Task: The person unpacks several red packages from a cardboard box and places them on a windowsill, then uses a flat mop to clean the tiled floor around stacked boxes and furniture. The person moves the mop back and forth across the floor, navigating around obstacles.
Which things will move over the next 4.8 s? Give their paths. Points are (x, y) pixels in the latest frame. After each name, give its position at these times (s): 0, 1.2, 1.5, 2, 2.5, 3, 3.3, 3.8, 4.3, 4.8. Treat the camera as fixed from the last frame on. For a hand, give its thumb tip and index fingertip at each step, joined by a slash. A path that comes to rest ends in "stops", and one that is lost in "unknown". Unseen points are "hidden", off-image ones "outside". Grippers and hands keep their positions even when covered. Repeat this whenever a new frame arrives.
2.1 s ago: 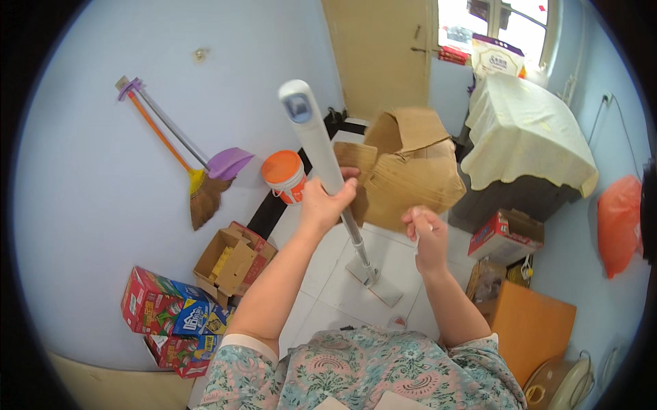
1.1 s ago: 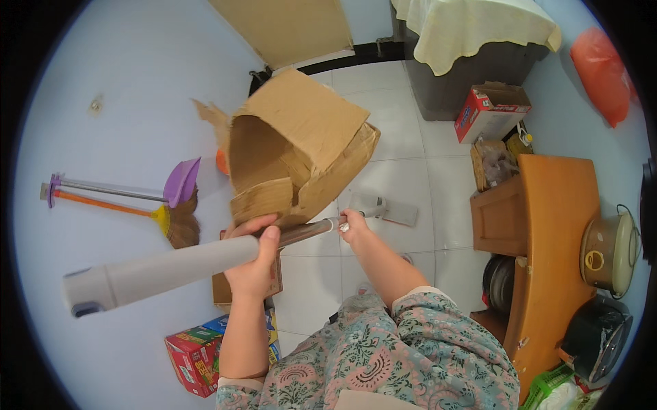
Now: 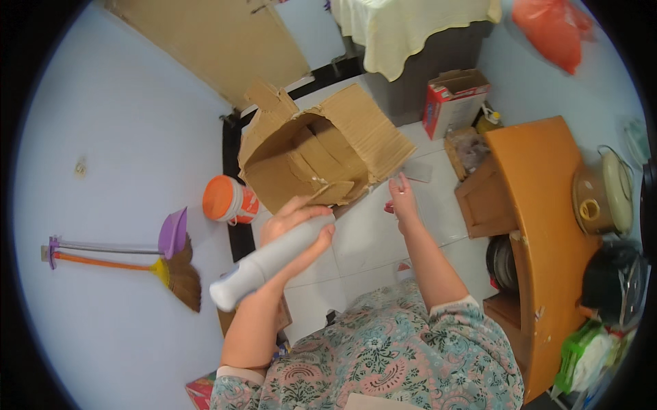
flat mop with white grip and metal pole: (303, 236) (454, 175) (498, 147) (396, 139) (398, 136) (371, 277) (322, 375) (355, 381) (362, 370) (345, 395)
worn empty brown cardboard box: (320, 149) (546, 161) stops
left hand: (328, 232)/(324, 214) (437, 167)/(390, 105) (454, 206)/(424, 156) (438, 142)/(392, 154) (430, 104)/(414, 108) (312, 409)/(288, 385) outside outside outside outside
right hand: (384, 183)/(398, 176) (549, 197)/(534, 192) (414, 195)/(429, 170) (374, 147)/(380, 146) (382, 148)/(384, 145) (375, 240)/(381, 235) (347, 324)/(354, 318) (387, 323)/(388, 322) (382, 325)/(380, 323) (350, 353)/(347, 352)

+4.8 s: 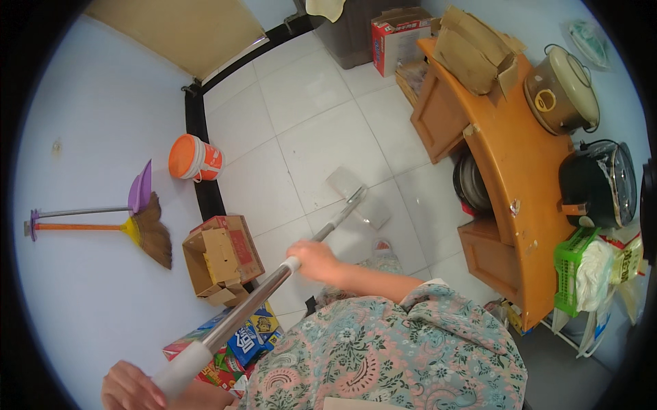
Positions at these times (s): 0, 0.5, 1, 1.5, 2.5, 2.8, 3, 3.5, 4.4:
flat mop with white grip and metal pole: (273, 283) (332, 231) (228, 332) (211, 273) (230, 319) (221, 277) (241, 300) outside (254, 368)
left hand: outside (264, 337)/(257, 331) outside (175, 380)/(176, 378) outside (192, 352)/(195, 354) (227, 381)/(226, 381) outside outside
right hand: (296, 262)/(292, 260) (356, 197)/(365, 192) (266, 295)/(266, 293) (251, 231)/(247, 231) (267, 287)/(265, 287) (242, 239)/(242, 240) (256, 253)/(255, 255) (335, 366)/(332, 365) (262, 316)/(261, 320)

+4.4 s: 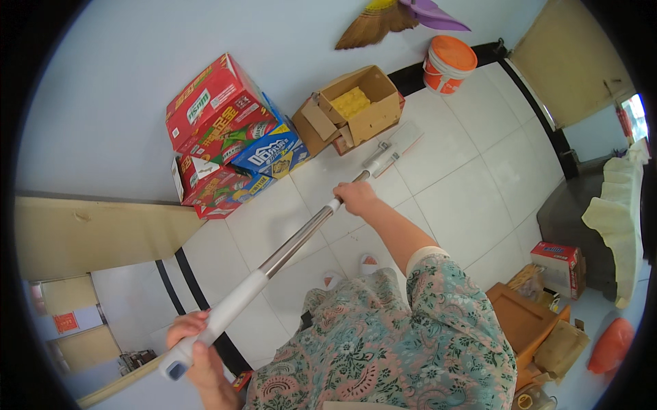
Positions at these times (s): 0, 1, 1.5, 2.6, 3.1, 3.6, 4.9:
flat mop with white grip and metal pole: (306, 232) (317, 171) (223, 248) (332, 136) (329, 164) (200, 254) (392, 282)
left hand: (205, 346)/(197, 331) (171, 193)/(183, 172) (88, 268)/(91, 251) (206, 154)/(204, 144) (138, 187)/(139, 159) (106, 297)/(116, 285) (349, 366)/(351, 354)
right hand: (348, 201)/(342, 199) (362, 172)/(365, 168) (287, 241)/(291, 240) (366, 141)/(368, 136) (362, 173)/(369, 168) (266, 241)/(271, 239) (411, 261)/(414, 260)

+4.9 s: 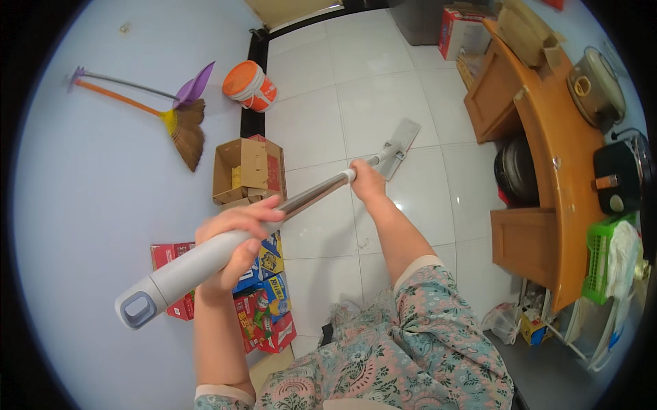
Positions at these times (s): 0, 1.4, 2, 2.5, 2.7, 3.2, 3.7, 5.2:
flat mop with white grip and metal pole: (314, 193) (257, 308) (407, 173) (447, 259) (401, 332) (312, 390) (272, 334) outside
left hand: (258, 244)/(260, 239) (183, 368)/(186, 362) (384, 202)/(376, 192) (460, 372)/(460, 356) outside outside (209, 400)/(209, 387) outside
right hand: (353, 174)/(353, 171) (296, 277)/(294, 273) (421, 167)/(423, 165) (449, 232)/(455, 230) (421, 285)/(428, 281) (355, 338)/(359, 338) (306, 294)/(306, 291) (350, 370)/(357, 366)

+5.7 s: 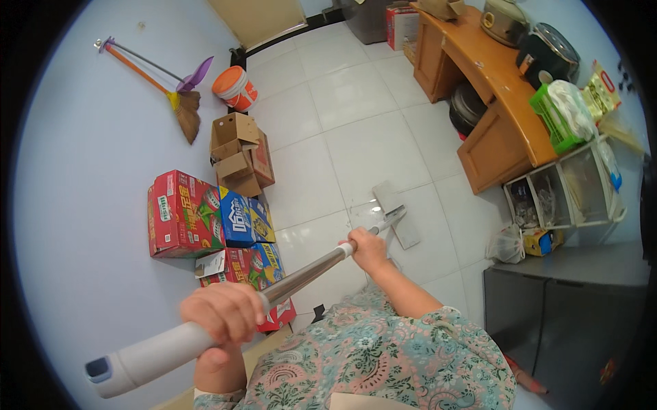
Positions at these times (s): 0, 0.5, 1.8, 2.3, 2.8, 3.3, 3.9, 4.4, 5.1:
flat mop with white grip and metal pole: (309, 272) (326, 208) (300, 403) (271, 343) (261, 316) (316, 346) outside (298, 357) (380, 298)
left hand: (224, 362)/(221, 340) (277, 196)/(264, 208) outside outside (210, 385)/(209, 379) outside outside outside (350, 386)/(346, 362)
right hand: (349, 239)/(353, 240) (361, 192)/(367, 194) (326, 350)/(325, 347) (283, 294)/(279, 293) (291, 275)/(287, 270) (343, 289)/(347, 283) (336, 366)/(336, 361) (320, 305)/(319, 300) (405, 259)/(408, 257)

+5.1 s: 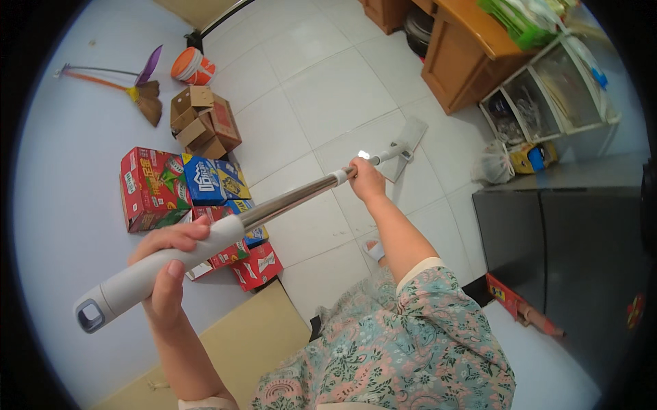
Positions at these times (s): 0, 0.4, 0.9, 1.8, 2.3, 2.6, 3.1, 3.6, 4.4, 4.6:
flat mop with white grip and metal pole: (294, 199) (336, 290) (322, 379) (431, 242) (467, 242) (470, 220) (494, 219) (436, 321) (362, 406) outside
left hand: (178, 265)/(189, 241) outside/(269, 393) outside (441, 367)/(430, 348) (498, 359)/(484, 348) (505, 324)/(488, 318) (527, 314)/(537, 310) outside outside outside
right hand: (351, 170)/(355, 168) (377, 234)/(384, 236) (368, 321)/(371, 320) (428, 197)/(429, 192) (447, 197)/(452, 196) (454, 183)/(458, 181) (477, 180)/(477, 180) (437, 257)/(438, 253) (385, 336)/(387, 336) (401, 351)/(405, 351)

